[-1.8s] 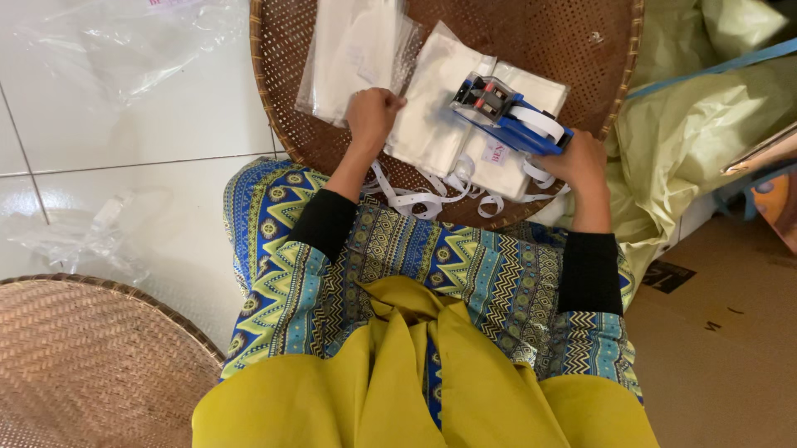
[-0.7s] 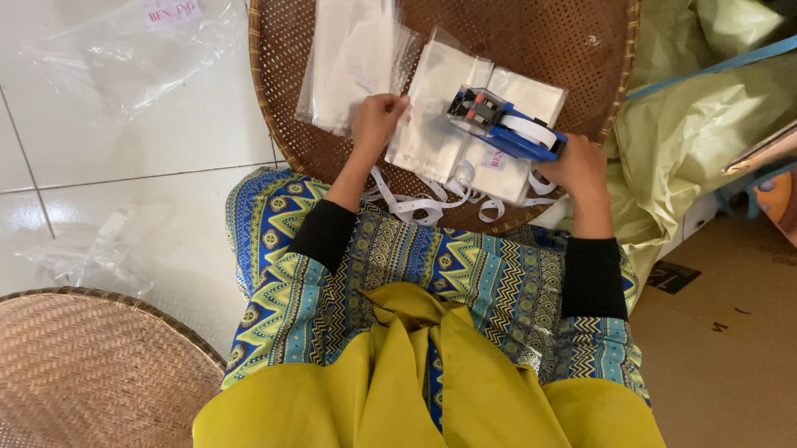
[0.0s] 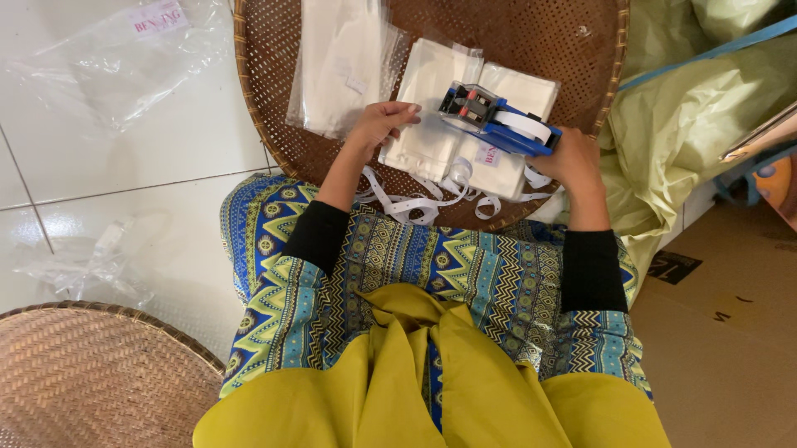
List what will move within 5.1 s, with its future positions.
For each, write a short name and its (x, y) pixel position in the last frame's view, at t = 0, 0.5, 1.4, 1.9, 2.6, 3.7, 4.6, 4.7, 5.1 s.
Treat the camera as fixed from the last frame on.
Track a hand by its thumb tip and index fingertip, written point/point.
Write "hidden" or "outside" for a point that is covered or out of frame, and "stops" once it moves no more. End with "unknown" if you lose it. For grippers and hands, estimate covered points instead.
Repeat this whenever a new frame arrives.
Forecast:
clear plastic bag: (431, 108) (431, 105) (339, 65) (342, 61) (342, 61) hidden hidden hidden hidden
clear plastic bag: hidden hidden (427, 109) (427, 108) (429, 107) (339, 61) stops
left hand: (415, 109)/(417, 111) (434, 122)/(398, 85) (321, 69)/(298, 56) (396, 118)/(382, 115) (401, 126)/(388, 125) (407, 126)/(385, 111) (400, 113)/(393, 117) (401, 113)/(394, 117) (392, 104)/(386, 108)
right hand: (526, 158)/(541, 142) (526, 158)/(538, 140) (524, 158)/(538, 144) (527, 155)/(542, 141) (517, 155)/(531, 138) (520, 157)/(535, 142) (515, 155)/(536, 140) (510, 157)/(525, 136) (524, 161)/(533, 142)

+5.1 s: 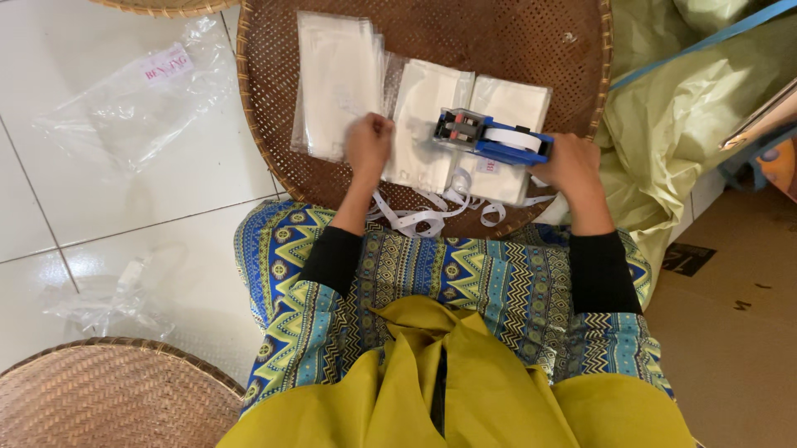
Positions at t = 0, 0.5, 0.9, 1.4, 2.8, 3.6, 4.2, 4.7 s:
blue price label gun: (492, 137) (487, 137) (488, 136) (487, 136) (489, 140) (489, 140) (490, 137) (466, 134)
clear plastic bag: (418, 124) (335, 95) (335, 88) (335, 88) (335, 88) hidden hidden hidden
clear plastic bag: hidden (424, 127) (424, 127) (424, 127) (413, 122) (337, 89) stops
left hand: (391, 122)/(385, 126) (309, 103)/(306, 106) (406, 133)/(377, 121) (406, 135)/(384, 133) (390, 126)/(382, 129) (400, 136)/(380, 133) (393, 129)/(381, 133) (394, 131)/(383, 135)
right hand: (525, 166)/(533, 147) (519, 164)/(531, 151) (522, 168)/(529, 147) (521, 166)/(529, 148) (522, 166)/(538, 156) (523, 171)/(535, 156) (518, 172)/(531, 150) (501, 163)/(509, 140)

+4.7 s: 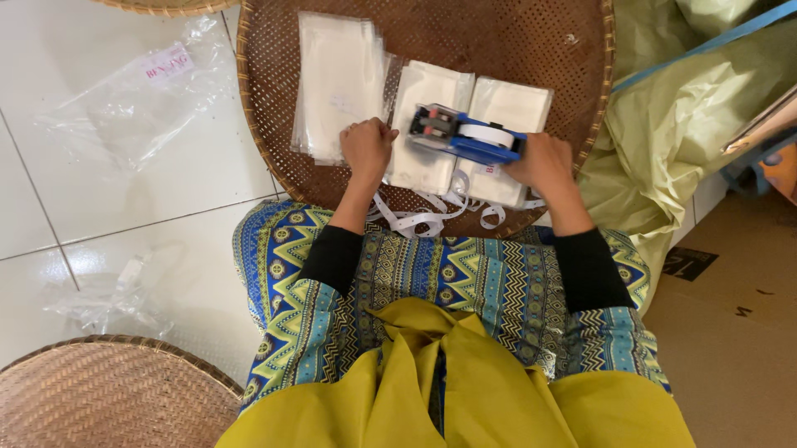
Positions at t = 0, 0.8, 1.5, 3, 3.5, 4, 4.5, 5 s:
blue price label gun: (467, 134) (496, 141) (500, 138) (494, 137) (493, 137) (471, 130) (490, 135) (487, 135)
clear plastic bag: (428, 127) (336, 88) (336, 88) hidden hidden hidden hidden hidden
clear plastic bag: hidden (423, 128) (424, 127) (341, 92) (338, 88) (338, 88) (338, 88) hidden
clear plastic bag: hidden hidden hidden (424, 127) (424, 127) (427, 123) (421, 116) (337, 88)
left hand: (396, 131)/(384, 135) (383, 115)/(354, 103) (393, 128)/(385, 132) (318, 94)/(317, 104) (403, 134)/(381, 133) (395, 125)/(384, 130) (379, 113)/(375, 115) (352, 98)/(322, 92)
right hand: (502, 165)/(510, 141) (529, 169)/(542, 155) (530, 165)/(544, 152) (526, 162)/(540, 152) (524, 162)/(545, 155) (500, 160)/(510, 139) (521, 166)/(533, 150) (520, 164)/(534, 150)

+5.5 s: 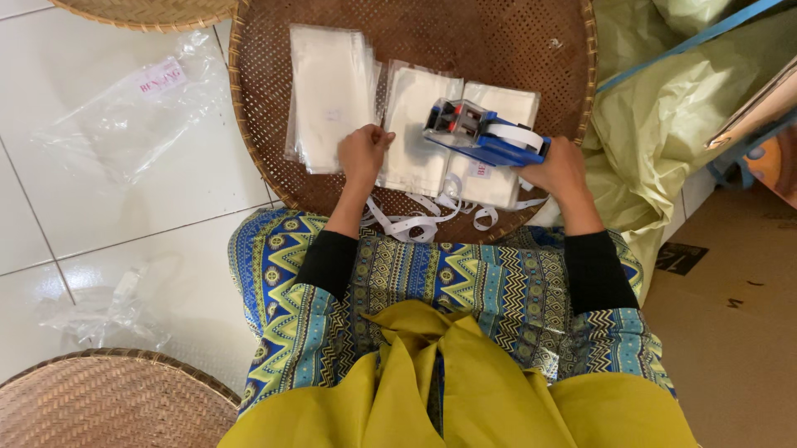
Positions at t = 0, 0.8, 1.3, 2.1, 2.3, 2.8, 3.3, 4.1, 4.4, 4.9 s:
blue price label gun: (484, 134) (481, 141) (482, 140) (484, 139) (478, 132) (477, 144) (481, 144) (483, 140) (484, 134) (468, 143)
clear plastic bag: (418, 129) (340, 105) (334, 99) (334, 99) (334, 99) (334, 99) hidden hidden hidden hidden
clear plastic bag: hidden (418, 133) (420, 131) (420, 130) (421, 130) (421, 130) (333, 100) stops
left hand: (394, 137)/(382, 142) (326, 119)/(319, 123) (397, 144)/(376, 145) (389, 138)/(379, 143) (390, 139)/(381, 144) (385, 135)/(379, 137) (324, 114)/(301, 95) (387, 129)/(379, 126) (397, 147)/(386, 148) (396, 146)/(388, 148)
right hand: (512, 168)/(529, 153) (509, 171)/(524, 155) (512, 170)/(527, 155) (515, 171)/(526, 155) (504, 166)/(515, 145) (511, 173)/(524, 155) (513, 175)/(524, 157) (515, 172)/(530, 158) (511, 169)/(526, 148) (501, 169)/(509, 150)

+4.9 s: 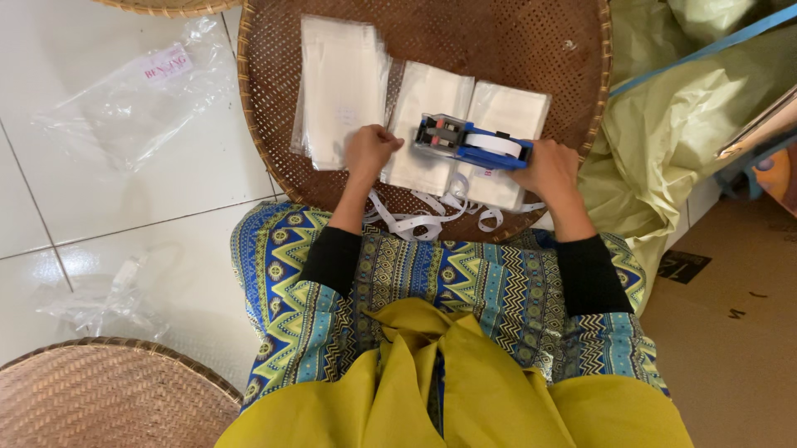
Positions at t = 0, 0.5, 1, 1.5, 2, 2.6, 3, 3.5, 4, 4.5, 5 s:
blue price label gun: (473, 142) (481, 141) (489, 141) (493, 137) (466, 135) (488, 140) (487, 141) (488, 140) (475, 130) (490, 138) (488, 138)
clear plastic bag: (427, 128) (335, 95) (341, 93) (341, 93) (341, 93) hidden hidden hidden hidden hidden hidden
clear plastic bag: hidden (424, 127) (427, 127) (427, 125) (429, 128) (334, 96) (340, 93) (340, 93) (340, 93) (340, 93) hidden
clear plastic bag: hidden hidden hidden hidden hidden (424, 128) (424, 128) (426, 127) (428, 128) (409, 117) (336, 96)
left hand: (401, 142)/(393, 144) (315, 106)/(279, 94) (401, 137)/(383, 132) (394, 133)/(385, 132) (401, 133)/(390, 135) (306, 111)/(283, 103) (402, 137)/(382, 138) (390, 125)/(383, 128) (393, 128)/(387, 130) (378, 127)/(366, 116) (327, 102)/(297, 86)
right hand: (506, 170)/(514, 151) (516, 172)/(525, 154) (520, 174)/(532, 155) (520, 172)/(533, 155) (498, 166)/(511, 144) (520, 170)/(531, 155) (517, 171)/(531, 156) (519, 169)/(531, 156) (502, 165)/(514, 144) (524, 172)/(534, 154) (522, 171)/(531, 151)

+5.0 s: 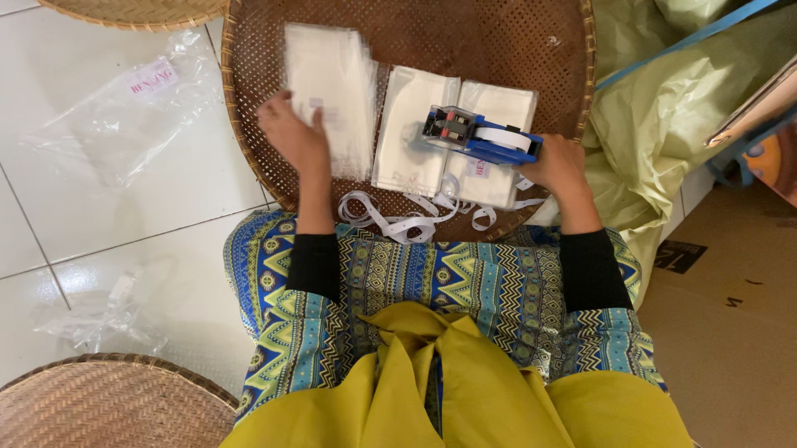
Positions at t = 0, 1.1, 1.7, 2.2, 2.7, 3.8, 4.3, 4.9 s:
blue price label gun: (481, 136) (483, 130) (459, 136) (471, 139) (472, 137) (480, 124) (461, 134) (479, 135)
clear plastic bag: (415, 131) (415, 131) (416, 131) (359, 105) (325, 100) (325, 100) (325, 100) hidden
clear plastic bag: hidden hidden hidden (410, 131) (410, 131) (412, 130) (415, 130) (325, 102)
left hand: (317, 108)/(287, 93) (386, 130)/(378, 135) (388, 135)/(378, 137) (327, 116)/(328, 115) (364, 119)/(338, 108) (387, 147)/(378, 150) (389, 143)/(380, 146) (297, 119)/(271, 105)
right hand: (516, 167)/(523, 147) (509, 165)/(522, 148) (496, 163)/(507, 150) (505, 166)/(514, 148) (505, 165)/(514, 147) (506, 162)/(524, 144) (496, 162)/(506, 144) (511, 163)/(523, 148)

